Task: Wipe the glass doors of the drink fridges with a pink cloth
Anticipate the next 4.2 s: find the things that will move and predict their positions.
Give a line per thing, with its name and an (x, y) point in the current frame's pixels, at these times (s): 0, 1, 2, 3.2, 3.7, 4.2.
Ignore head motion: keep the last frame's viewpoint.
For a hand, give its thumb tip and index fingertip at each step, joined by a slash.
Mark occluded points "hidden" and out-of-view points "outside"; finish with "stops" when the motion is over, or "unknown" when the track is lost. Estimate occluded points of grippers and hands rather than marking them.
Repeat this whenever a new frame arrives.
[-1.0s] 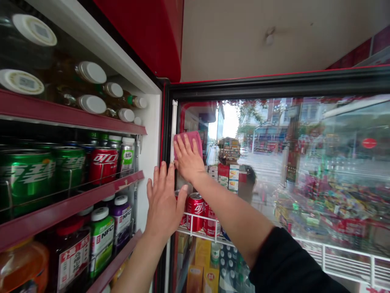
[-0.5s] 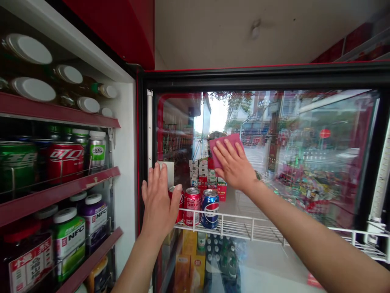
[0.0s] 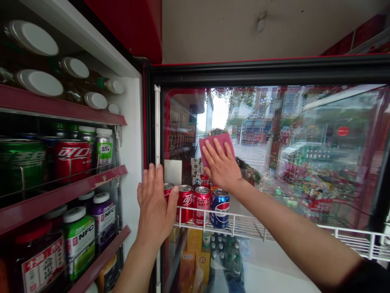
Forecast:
pink cloth: (216, 151) (247, 150) (265, 154) (366, 140) (328, 112) (380, 110)
left hand: (174, 187)/(160, 165) (233, 188)/(216, 162) (262, 192)/(241, 163) (316, 191)/(300, 163) (295, 190)/(282, 164) (294, 186)/(281, 160)
right hand: (204, 166)/(201, 146) (238, 170)/(233, 148) (256, 173)/(254, 151) (341, 149)/(362, 123) (308, 125)/(322, 99) (352, 119)/(372, 95)

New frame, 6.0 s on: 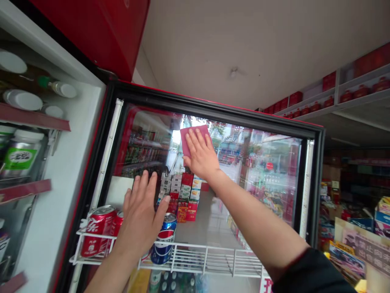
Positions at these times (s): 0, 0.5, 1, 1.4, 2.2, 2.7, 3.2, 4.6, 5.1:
pink cloth: (196, 142) (214, 141) (142, 150) (148, 128) (143, 166) (180, 181) (130, 183) (194, 189) (238, 194)
left hand: (164, 197)/(154, 174) (128, 186)/(122, 162) (126, 172)/(122, 149) (116, 177)/(112, 152) (116, 202)/(111, 177) (100, 219)/(96, 189) (117, 223)/(113, 193) (195, 229)/(187, 199) (226, 228)/(220, 201)
right hand: (184, 156)/(187, 135) (197, 147)/(209, 130) (127, 171)/(122, 150) (136, 147)/(134, 125) (128, 183)/(125, 161) (176, 200)/(164, 183) (120, 205)/(109, 198) (188, 213)/(178, 194) (234, 216)/(228, 196)

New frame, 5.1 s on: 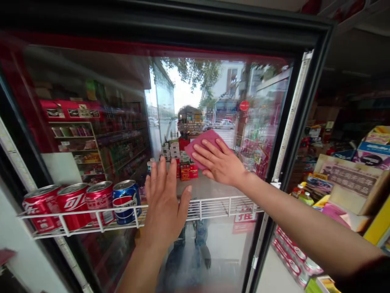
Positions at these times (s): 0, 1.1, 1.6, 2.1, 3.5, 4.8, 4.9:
pink cloth: (206, 149) (198, 147) (249, 141) (181, 145) (277, 79) (189, 123) (187, 124)
left hand: (186, 187)/(174, 160) (187, 168)/(174, 145) (194, 167)/(186, 140) (180, 167)/(167, 141) (226, 145)/(220, 117) (183, 150)/(172, 126) (183, 151)/(172, 127)
right hand: (203, 172)/(192, 153) (195, 170)/(184, 151) (230, 155)/(236, 132) (177, 163)/(163, 143) (252, 95)/(270, 64) (175, 139)/(176, 113) (174, 145)/(171, 118)

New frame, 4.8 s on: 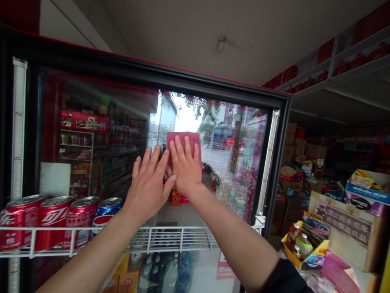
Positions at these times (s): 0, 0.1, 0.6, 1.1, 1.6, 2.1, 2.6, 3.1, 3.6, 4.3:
pink cloth: (183, 150) (182, 151) (256, 146) (192, 135) (149, 145) (158, 131) (61, 140) (131, 162) (135, 170) (73, 169)
left hand: (173, 174)/(168, 152) (174, 175)/(168, 153) (163, 172)/(157, 148) (125, 174)/(120, 150) (115, 173)/(110, 150) (65, 174)/(61, 146) (8, 189)/outside (9, 206)/(2, 172) (31, 225)/(31, 189) (26, 221)/(12, 186)
right hand: (169, 163)/(174, 141) (167, 168)/(169, 144) (234, 152)/(250, 135) (172, 145)/(186, 125) (142, 168)/(137, 143) (141, 152)/(142, 123) (34, 157)/(24, 133) (123, 185)/(104, 168) (131, 191)/(103, 184) (57, 195)/(43, 194)

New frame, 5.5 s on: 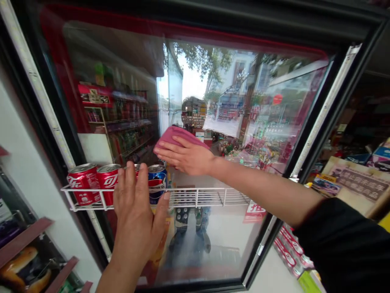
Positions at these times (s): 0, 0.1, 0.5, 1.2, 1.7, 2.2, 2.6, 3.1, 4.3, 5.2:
pink cloth: (180, 142) (176, 142) (217, 141) (273, 140) (199, 134) (261, 133) (297, 122) (241, 115) (198, 108) (210, 108)
left hand: (166, 194)/(145, 165) (171, 192)/(152, 163) (203, 187)/(191, 158) (215, 186)/(206, 158) (213, 189)/(198, 161) (232, 187)/(222, 160) (227, 194)/(218, 168) (208, 188)/(197, 162) (132, 184)/(103, 157) (86, 187)/(49, 159)
right hand: (178, 164)/(158, 157) (176, 164)/(154, 158) (214, 164)/(198, 153) (256, 157)/(256, 141) (199, 158)/(181, 142) (249, 152)/(247, 131) (273, 130)/(299, 107) (217, 127)/(229, 101) (176, 122)/(183, 92) (188, 121)/(206, 95)

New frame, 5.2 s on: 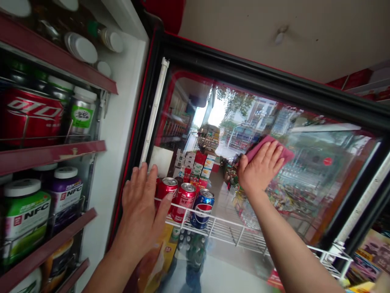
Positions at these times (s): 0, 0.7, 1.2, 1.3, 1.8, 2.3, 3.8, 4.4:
pink cloth: (269, 153) (175, 125) (177, 157) (176, 158) (174, 157) (185, 123) (144, 131) (150, 109)
left hand: (167, 195)/(155, 166) (129, 201)/(115, 171) (140, 203)/(126, 173) (136, 205)/(121, 174) (129, 210)/(113, 179) (132, 208)/(116, 176) (106, 220)/(87, 191) (108, 222)/(90, 193)
right hand: (243, 157)/(267, 142) (158, 131)/(163, 108) (170, 177)/(156, 167) (173, 179)/(157, 171) (172, 178)/(155, 174) (178, 138)/(162, 131) (122, 156)/(125, 153) (130, 127)/(135, 127)

